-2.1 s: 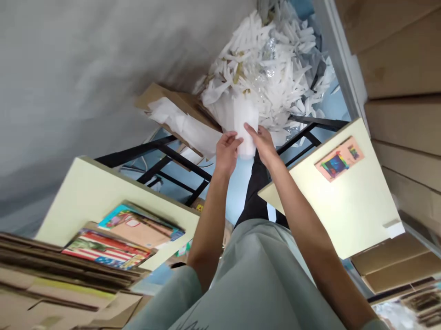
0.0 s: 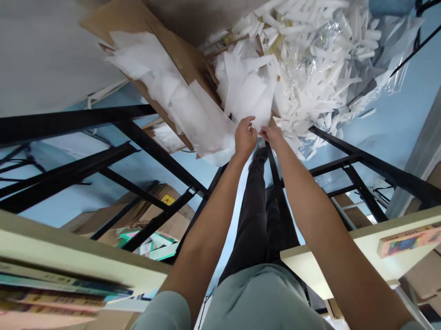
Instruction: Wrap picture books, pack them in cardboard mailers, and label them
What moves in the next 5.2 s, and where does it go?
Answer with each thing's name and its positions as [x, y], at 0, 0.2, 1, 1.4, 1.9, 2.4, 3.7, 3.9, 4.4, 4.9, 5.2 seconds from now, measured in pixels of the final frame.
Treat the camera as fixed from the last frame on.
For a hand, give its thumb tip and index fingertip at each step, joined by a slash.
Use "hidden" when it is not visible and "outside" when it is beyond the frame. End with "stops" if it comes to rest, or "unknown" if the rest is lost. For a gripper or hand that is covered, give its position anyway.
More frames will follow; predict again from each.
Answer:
white foam wrapping sheet: [254, 103] [255, 101] outside outside [406, 315] outside outside outside [395, 327] [397, 328] [395, 321]

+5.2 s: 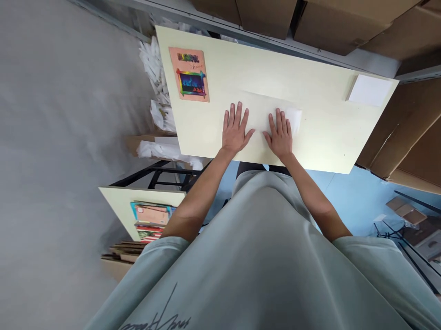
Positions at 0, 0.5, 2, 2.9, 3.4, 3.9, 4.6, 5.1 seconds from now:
white foam wrapping sheet: [265, 121] [236, 120] [236, 120] [229, 112] [234, 115] [226, 116] [195, 127] [193, 120]
pink picture book with rainbow frame: [189, 74] [189, 74] [243, 122] [239, 121] [242, 122] [231, 125] [205, 128] [201, 124]
left hand: [259, 129]/[250, 109] [223, 111]/[223, 102] [233, 129]/[235, 125] [226, 121]/[221, 127] [227, 120]/[228, 113] [224, 116]/[229, 118] [209, 129]/[215, 133] [202, 128]/[208, 130]
right hand: [262, 131]/[268, 115] [241, 118]/[242, 105] [283, 145]/[293, 148] [237, 132]/[238, 129] [250, 122]/[256, 121] [232, 120]/[241, 124] [202, 125]/[217, 123] [208, 117]/[219, 124]

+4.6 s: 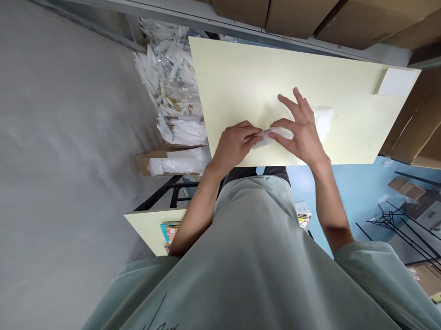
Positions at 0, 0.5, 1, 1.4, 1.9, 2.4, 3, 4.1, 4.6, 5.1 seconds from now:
white foam wrapping sheet: [265, 137] [267, 129] [269, 135] [265, 124] [230, 101] [231, 85] stops
white foam wrapping sheet: [322, 123] [322, 123] [322, 123] [322, 123] [322, 123] [307, 125] [291, 154] [153, 263] [171, 252] [171, 252]
pink picture book with rainbow frame: [264, 136] [263, 132] [266, 139] [264, 126] [230, 104] [231, 88] stops
left hand: [262, 136]/[265, 139] [256, 136]/[258, 137] [259, 138]/[257, 139] [258, 137]/[251, 136] [221, 97]/[222, 95] [249, 108]/[244, 98] [276, 145]/[282, 142] [186, 253]/[185, 252] [195, 301]/[194, 297] [206, 301]/[212, 299]
right hand: [265, 133]/[274, 129] [276, 125]/[279, 130] [271, 123]/[279, 127] [263, 116]/[267, 125] [223, 76]/[213, 69] [309, 115]/[310, 100] [287, 140]/[282, 135] [167, 266]/[168, 259] [181, 303]/[184, 296] [200, 297]/[203, 293]

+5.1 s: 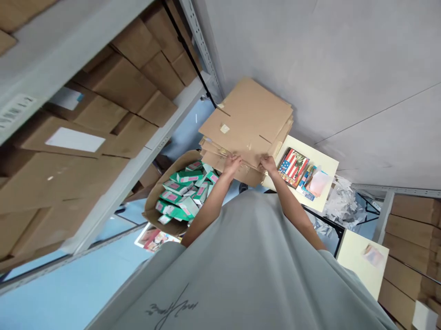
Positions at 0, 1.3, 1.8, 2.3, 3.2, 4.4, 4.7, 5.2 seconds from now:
brown cardboard mailer box: [248, 121] [302, 117] [358, 219] [372, 300] outside [373, 322] [377, 327] [373, 323]
left hand: [244, 155]/[235, 156] [276, 161]/[271, 160] [357, 227]/[343, 213] [409, 294]/[392, 277] [406, 323]/[411, 309] outside outside outside
right hand: [253, 155]/[257, 161] [307, 192]/[302, 196] [392, 316]/[380, 307] outside outside outside outside outside

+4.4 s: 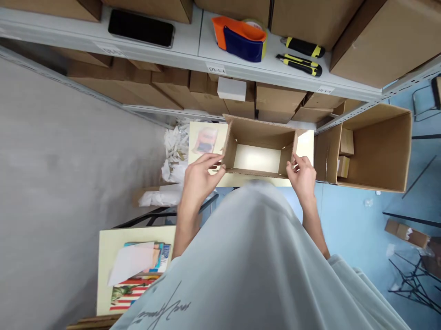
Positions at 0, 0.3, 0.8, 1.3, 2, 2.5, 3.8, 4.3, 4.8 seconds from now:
left hand: [223, 165]/[228, 158] [235, 158]/[241, 157] [247, 140]/[232, 118] [240, 143]/[234, 146] [242, 148]/[235, 146] [242, 149]/[235, 147] stops
right hand: [289, 162]/[289, 155] [290, 151]/[283, 157] [290, 143]/[290, 146] [287, 143]/[290, 142] [281, 141]/[288, 141] stops

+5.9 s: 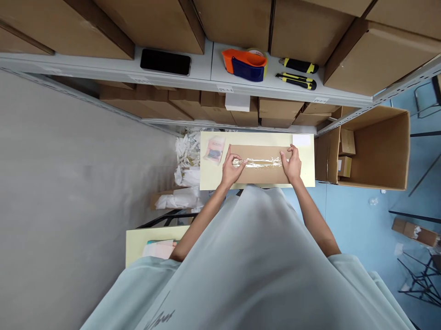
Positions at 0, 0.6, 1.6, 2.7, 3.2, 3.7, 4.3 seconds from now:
orange and blue tape dispenser: [245, 64] [245, 64] [246, 63] [233, 165] [223, 180] [229, 183] [255, 162]
left hand: [245, 160]/[240, 161] [237, 161]/[232, 160] [245, 115]/[249, 106] [221, 186]/[221, 182] [196, 177]/[196, 172] [205, 173]/[208, 174] [211, 159]/[213, 166]
right hand: [282, 152]/[286, 151] [272, 153]/[275, 152] [252, 76]/[255, 63] [216, 183]/[222, 174] [213, 197]/[225, 186] [217, 197]/[235, 193] [248, 170]/[266, 169]

